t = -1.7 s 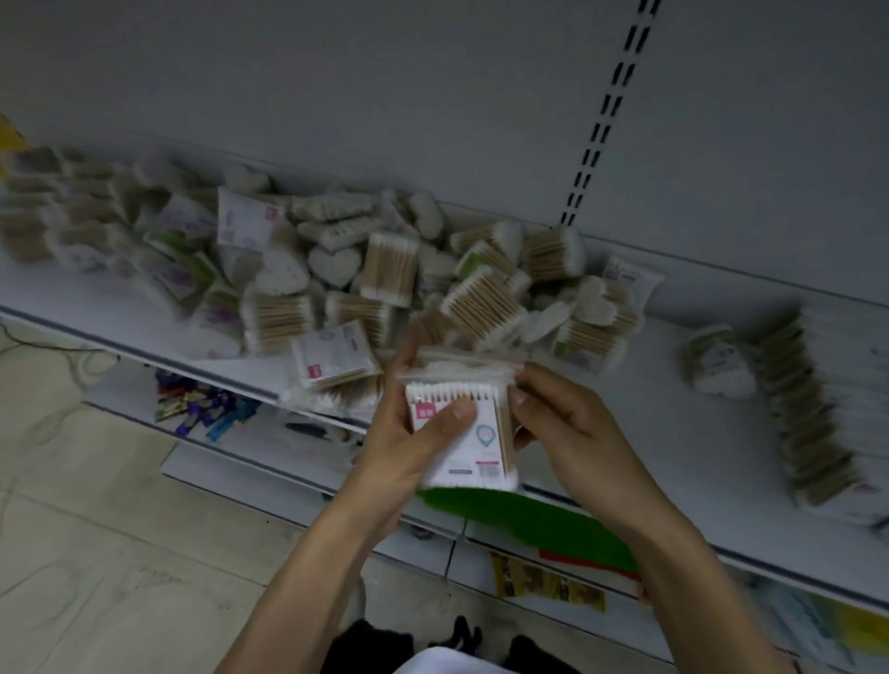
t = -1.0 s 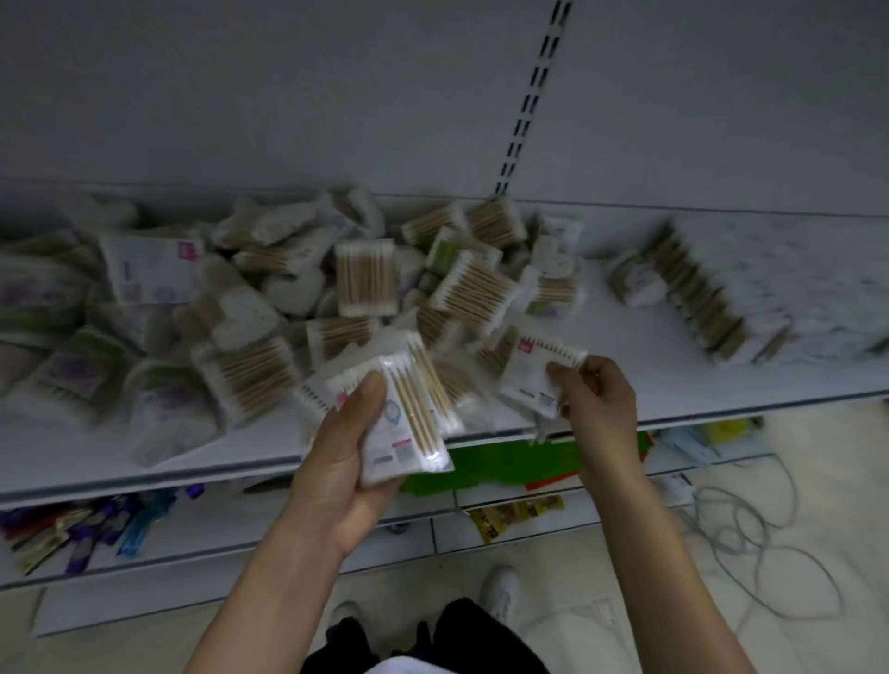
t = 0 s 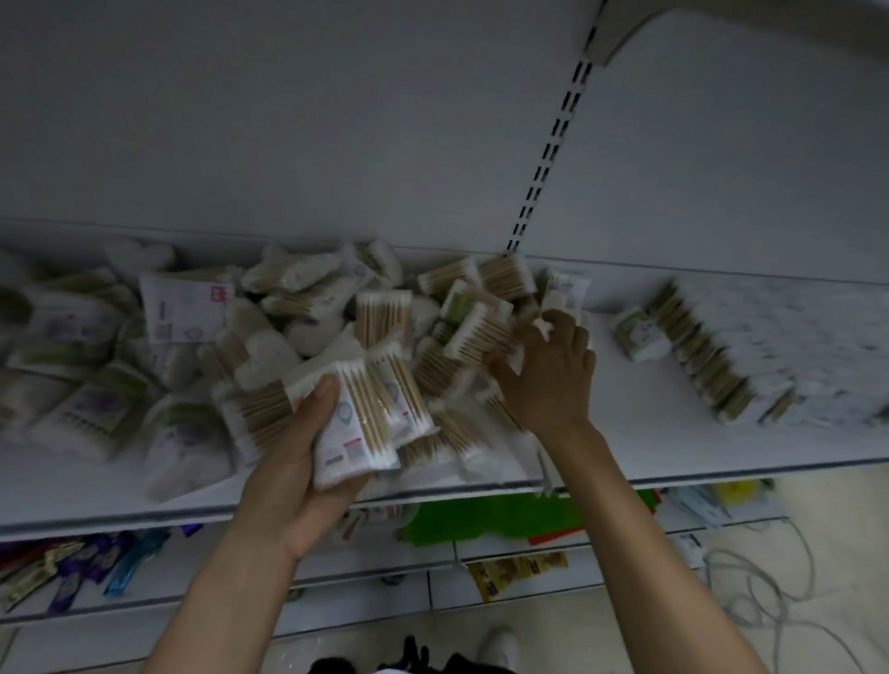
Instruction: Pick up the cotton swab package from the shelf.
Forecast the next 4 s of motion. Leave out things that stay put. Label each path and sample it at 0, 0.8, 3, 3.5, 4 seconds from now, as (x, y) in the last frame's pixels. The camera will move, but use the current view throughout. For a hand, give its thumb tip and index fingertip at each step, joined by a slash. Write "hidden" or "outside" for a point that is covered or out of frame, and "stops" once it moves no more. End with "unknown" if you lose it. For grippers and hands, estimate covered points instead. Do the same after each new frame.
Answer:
bunch of cotton swab packets: (354, 417) (275, 435) hidden hidden (67, 453)
pink-label cotton swab packet: (403, 393) (350, 409) hidden hidden hidden
pink-label cotton swab packet: (481, 335) (408, 407) hidden hidden hidden
left hand: (340, 409)/(377, 366) (213, 449)/(330, 376) unknown
right hand: (493, 355)/(523, 315) (403, 369)/(367, 366) (267, 258)/(291, 290) (233, 270)/(225, 303) (28, 335)/(141, 270)

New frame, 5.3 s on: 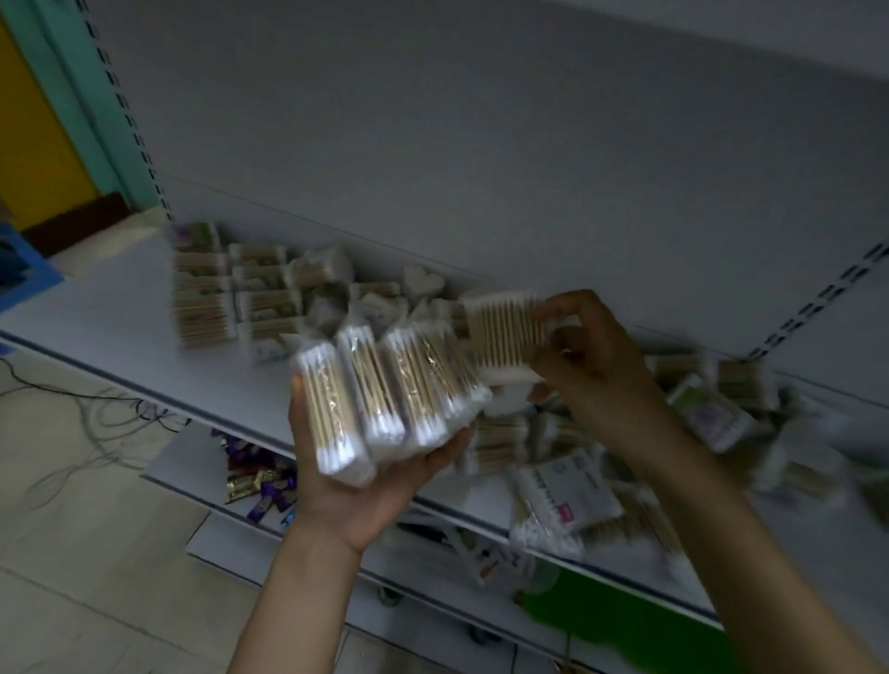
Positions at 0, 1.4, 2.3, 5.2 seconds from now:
bunch of cotton swab packets: (350, 403) (478, 457) (441, 422) (863, 563)
pink-label cotton swab packet: (414, 389) (553, 464) (502, 414) outside
pink-label cotton swab packet: (443, 378) (585, 458) (533, 416) outside
pink-label cotton swab packet: (468, 375) hidden (560, 420) outside
pink-label cotton swab packet: (503, 333) (619, 449) (574, 380) outside
left hand: (336, 366)/(421, 353) (460, 446)/(518, 379) (421, 401)/(488, 378) (849, 518)/outside
right hand: (526, 346)/(534, 320) (644, 444)/(602, 433) (582, 351)/(548, 355) outside

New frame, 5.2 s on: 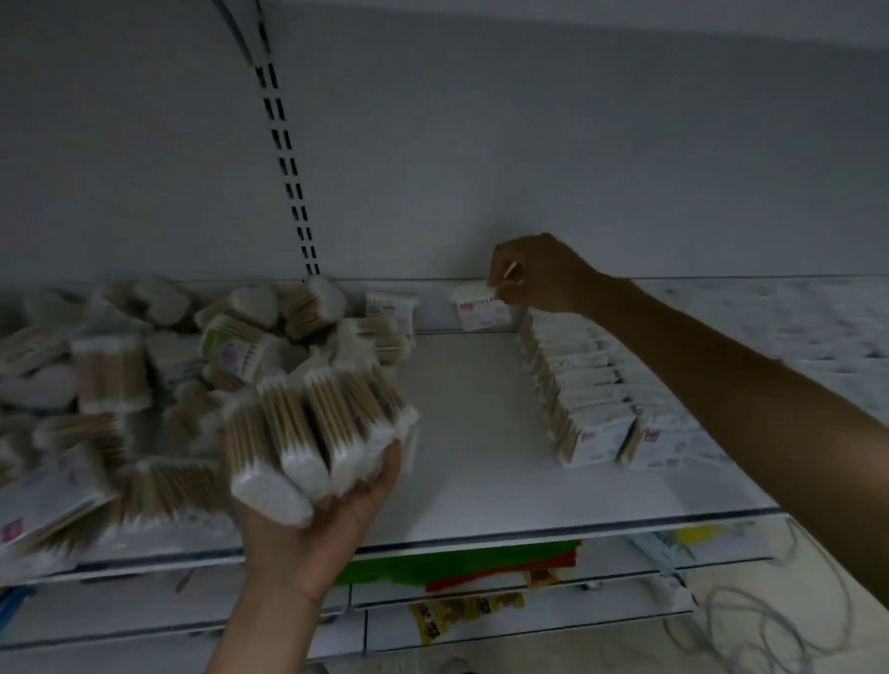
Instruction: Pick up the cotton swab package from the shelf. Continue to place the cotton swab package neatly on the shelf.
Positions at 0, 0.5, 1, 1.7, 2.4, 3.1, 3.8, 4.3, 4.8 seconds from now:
bunch of cotton swab packets: (281, 452) (316, 446) (349, 440) (367, 407) (436, 498) (505, 448) (373, 415) (391, 417) (406, 431)
pink-label cotton swab packet: (333, 428) (369, 422) (402, 417) (421, 395) (462, 454) (550, 421) (433, 394) (444, 385) (461, 403)
pink-label cotton swab packet: (367, 414) (405, 407) (441, 400) (456, 380) (481, 425) (545, 378) (492, 337) (494, 338) hidden
pink-label cotton swab packet: (396, 406) (435, 396) (471, 386) (492, 370) (502, 326) hidden hidden hidden hidden
pink-label cotton swab packet: (481, 306) (487, 313) (494, 322) hidden hidden hidden hidden hidden hidden

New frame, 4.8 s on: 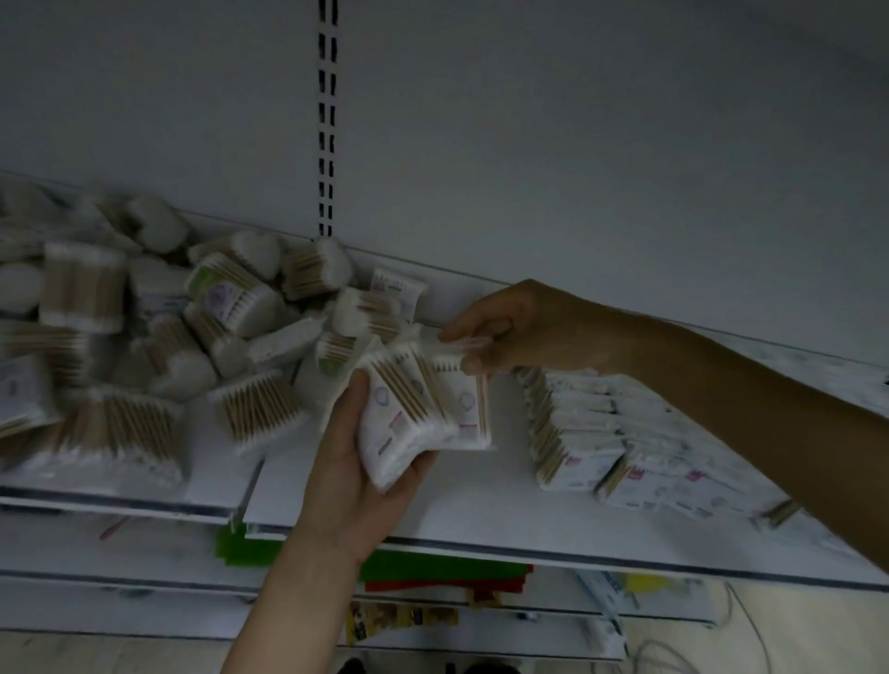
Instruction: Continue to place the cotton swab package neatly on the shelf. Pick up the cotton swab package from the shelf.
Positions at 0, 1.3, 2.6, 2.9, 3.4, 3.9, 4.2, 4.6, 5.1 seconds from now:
bunch of cotton swab packets: (396, 413) (438, 417) (510, 382) (511, 381) (509, 389) stops
left hand: (377, 385)/(416, 349) (460, 374)/(445, 362) (527, 371)/(543, 362) (528, 389)/(508, 344) (541, 406)/(489, 346) (529, 409)/(460, 337) (540, 498)/(488, 404) (382, 610)/(282, 513) (326, 464)/(261, 371)
right hand: (460, 365)/(441, 346) (533, 337)/(542, 327) (518, 386)/(521, 333) (536, 359)/(538, 317) (562, 415)/(582, 378) (578, 456)/(608, 407) (580, 500)/(595, 438) (411, 534)/(426, 456) (362, 395)/(370, 351)

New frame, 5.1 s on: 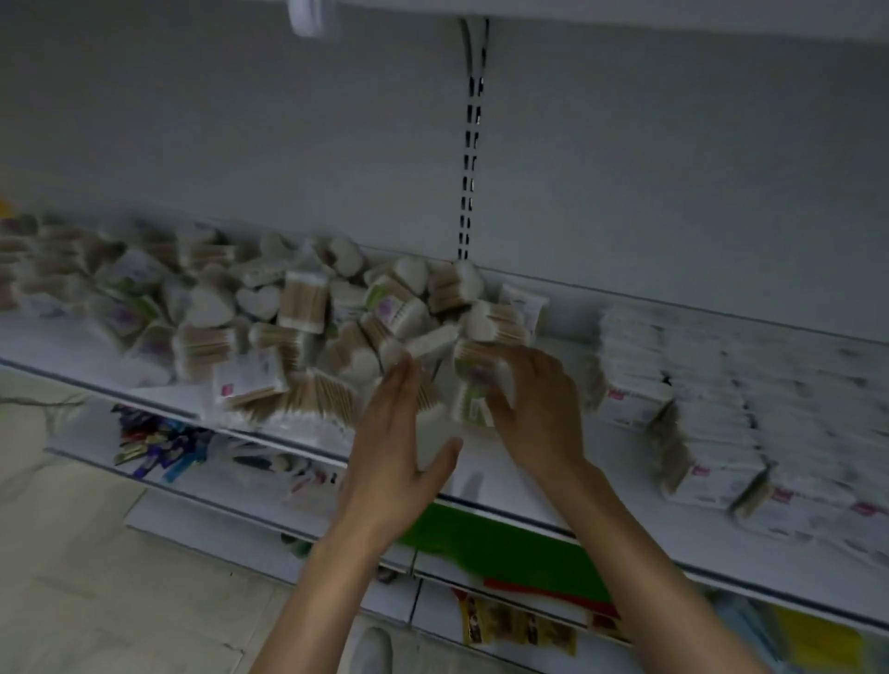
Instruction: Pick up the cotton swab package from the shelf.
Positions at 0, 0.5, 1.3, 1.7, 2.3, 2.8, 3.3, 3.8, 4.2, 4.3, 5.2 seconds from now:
pink-label cotton swab packet: (433, 342) (434, 336) (263, 476) (293, 482) (265, 475) (158, 391) (88, 382) (37, 415) (32, 421) (24, 422) (9, 430)
pink-label cotton swab packet: (409, 394) (409, 394) (392, 382) (418, 458) (285, 432) (193, 396) (122, 393) (74, 413) (73, 412) (66, 413) (61, 415)
pink-label cotton swab packet: hidden hidden (317, 402) (317, 402) (335, 401) (348, 400) (164, 390) (75, 403) (77, 402) (72, 404) (58, 421)
pink-label cotton swab packet: (250, 377) (250, 377) (250, 377) (250, 377) (250, 377) (249, 376) (248, 376) (246, 376) (215, 373) (157, 391) (196, 434)
left hand: (463, 433)/(420, 358) (401, 374)/(370, 276) (286, 458)/(293, 422) (300, 460)/(308, 444) (294, 469)/(288, 428) (136, 386)/(215, 380) (61, 372)/(167, 369) outside/(120, 390) outside/(121, 382) outside/(118, 381) outside/(108, 399)
right hand: (490, 388)/(498, 352) (454, 347)/(439, 319) (404, 397)/(388, 375) (443, 397)/(409, 399) (286, 387)/(257, 398) (337, 415)/(362, 386) (155, 349)/(170, 374) (237, 407)/(258, 360) (209, 368)/(208, 378) (148, 380)/(148, 399) (170, 426)/(197, 406)

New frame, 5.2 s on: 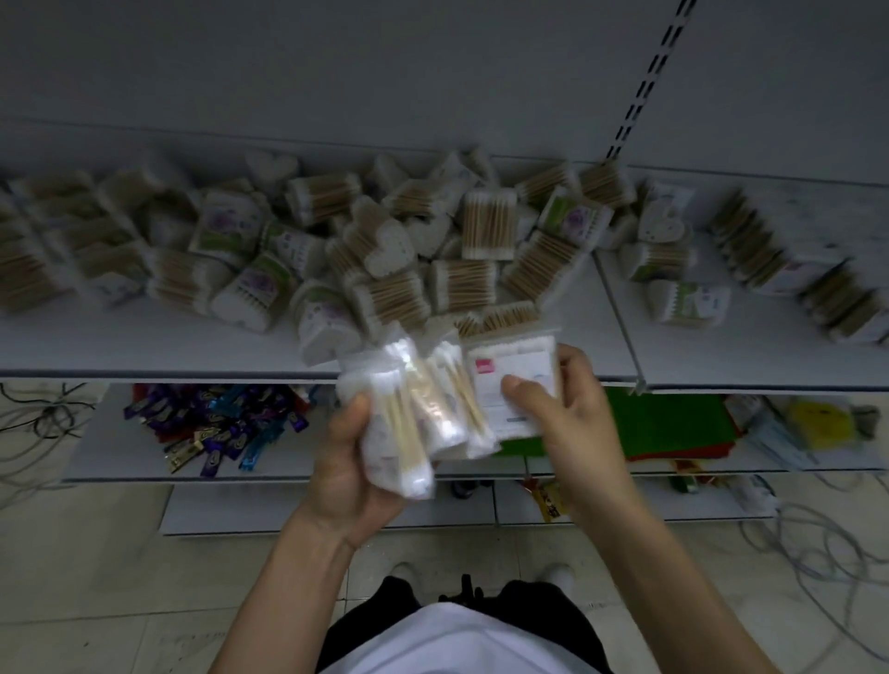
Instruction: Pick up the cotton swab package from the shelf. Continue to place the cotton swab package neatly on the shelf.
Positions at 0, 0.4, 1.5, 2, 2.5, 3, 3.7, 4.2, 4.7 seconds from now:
pink-label cotton swab packet: (386, 428) (381, 421) (356, 393) (425, 354) (514, 349) (775, 320) (810, 326) (732, 342) (837, 306)
pink-label cotton swab packet: (428, 396) (420, 394) (389, 392) (452, 353) (547, 347) (802, 322) (829, 326) (758, 342) (856, 306)
pink-label cotton swab packet: (463, 399) (451, 398) (417, 381) (478, 346) (579, 344) (829, 316) (857, 316) (789, 337) (886, 295)
pink-label cotton swab packet: (514, 385) (482, 383) (441, 364) (502, 334) (615, 326) (880, 302) outside (825, 313) outside
pink-label cotton swab packet: (507, 318) (507, 318) (528, 347) (560, 341) (653, 328) (867, 282) (797, 283) outside hidden
left hand: (377, 421)/(440, 368) (397, 368)/(450, 355) (328, 395)/(403, 363) (420, 338)/(471, 332) (551, 294)/(565, 314) (800, 305)/(794, 304) (827, 308)/(805, 301) (725, 317)/(745, 314) (877, 283)/(815, 276)
right hand: (503, 381)/(514, 354) (479, 366)/(489, 304) (528, 378)/(533, 338) (553, 354)/(567, 320) (667, 320)/(658, 304) (864, 282)/(861, 271) (810, 286)/(827, 267) outside/(877, 261) outside

